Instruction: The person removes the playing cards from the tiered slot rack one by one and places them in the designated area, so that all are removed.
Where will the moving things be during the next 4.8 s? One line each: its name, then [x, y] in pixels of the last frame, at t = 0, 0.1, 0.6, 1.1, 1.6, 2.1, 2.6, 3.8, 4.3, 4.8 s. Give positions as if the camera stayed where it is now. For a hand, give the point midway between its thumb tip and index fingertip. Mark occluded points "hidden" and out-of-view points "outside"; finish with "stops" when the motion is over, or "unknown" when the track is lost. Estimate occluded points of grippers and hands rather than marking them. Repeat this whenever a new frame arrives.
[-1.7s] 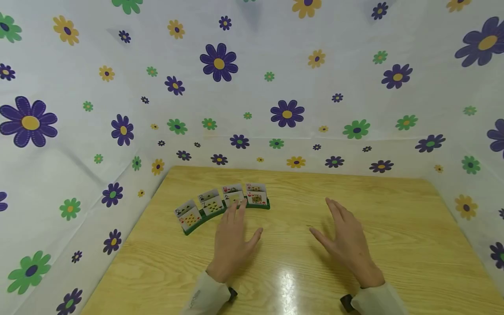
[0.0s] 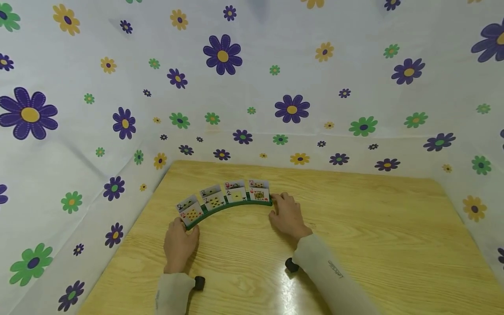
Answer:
green curved card rack: [226, 205] [226, 205] [232, 207] [248, 209] [276, 213] [294, 216] [302, 217] stops
jack of hearts card: [260, 195] [260, 195] [265, 200] [283, 205] [313, 214] [334, 220] [341, 221] [342, 221] [341, 220] [326, 225]
ace of clubs card: [236, 196] [237, 196] [242, 199] [259, 201] [287, 206] [307, 211] [314, 212] stops
seven of clubs card: [214, 201] [215, 201] [220, 203] [236, 204] [263, 206] [281, 209] [288, 209] stops
eight of diamonds card: [191, 214] [192, 214] [196, 215] [211, 213] [239, 212] [256, 213] [263, 213] stops
ten of diamonds card: [259, 185] [259, 184] [265, 189] [284, 195] [315, 204] [337, 209] [346, 211] stops
left hand: [194, 222] [194, 224] [197, 226] [212, 222] [236, 223] [253, 222] [260, 220] stops
right hand: [272, 202] [271, 201] [274, 204] [291, 209] [319, 221] [340, 227] [347, 229] [352, 228] [351, 226] [335, 229]

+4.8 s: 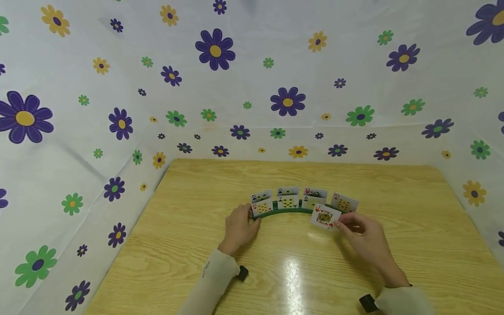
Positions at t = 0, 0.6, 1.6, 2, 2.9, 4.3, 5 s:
jack of hearts card: [325, 217] [294, 234] [288, 247] stops
right hand: [335, 221] [305, 234] [301, 248] [300, 247] [310, 227] [321, 204] [326, 207]

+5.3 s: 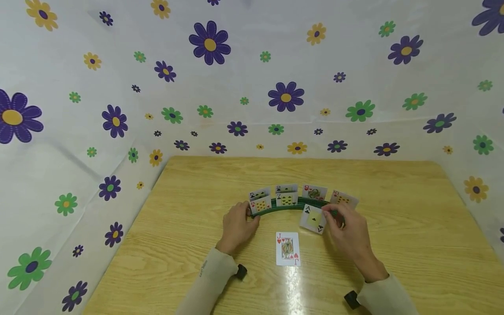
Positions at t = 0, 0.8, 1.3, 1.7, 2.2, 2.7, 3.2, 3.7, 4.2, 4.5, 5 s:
ace of clubs card: [313, 220] [313, 245] [312, 248] stops
seven of clubs card: [287, 200] [287, 200] [287, 200] [287, 200] [287, 200] [287, 200] [287, 200] [287, 200] [284, 202] [285, 203] [298, 206]
right hand: [324, 210] [318, 227] [316, 231] [316, 232] [315, 232] [317, 218] [303, 204] [292, 197] [292, 200] [294, 202] [307, 204]

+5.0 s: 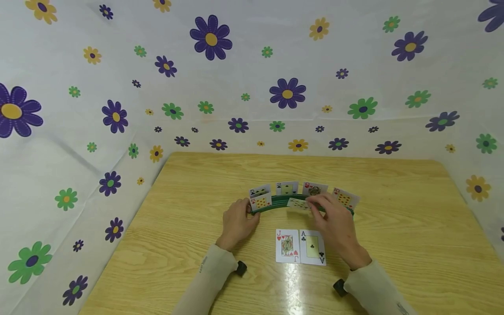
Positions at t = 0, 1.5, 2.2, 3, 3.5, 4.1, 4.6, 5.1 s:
seven of clubs card: [298, 204] [341, 245] [337, 247] [337, 246] [333, 243] stops
right hand: [308, 202] [343, 225] [339, 229] [338, 230] [335, 228] [312, 219] [287, 202] [269, 197]

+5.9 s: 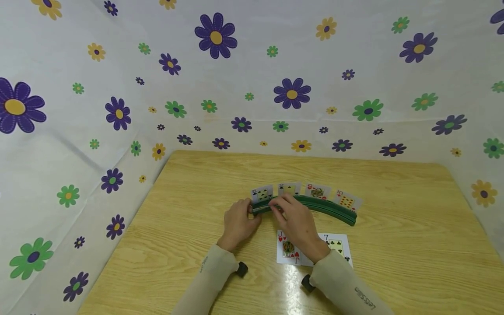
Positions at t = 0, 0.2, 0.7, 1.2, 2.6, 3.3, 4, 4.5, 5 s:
eight of diamonds card: [262, 208] [266, 208] [284, 207] [307, 211] [355, 237] [364, 248] [363, 252] stops
right hand: [272, 206] [274, 205] [294, 207] [319, 209] [360, 219] [369, 229] [367, 233] stops

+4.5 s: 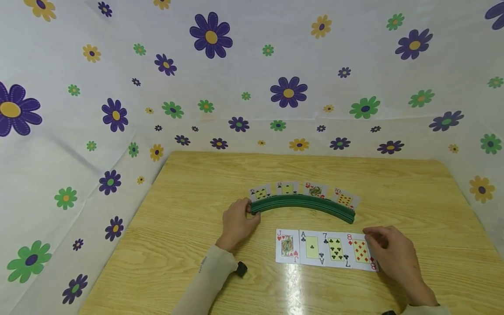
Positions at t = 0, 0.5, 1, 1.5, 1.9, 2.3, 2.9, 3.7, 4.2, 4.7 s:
ten of diamonds card: [346, 199] [346, 199] [346, 199] [346, 199] [346, 199] [347, 200] [332, 220] [298, 261] [291, 272] [289, 285]
right hand: [364, 232] [362, 230] [360, 219] [357, 209] [354, 207] [356, 206] [341, 226] [310, 264] [302, 276] [302, 286]

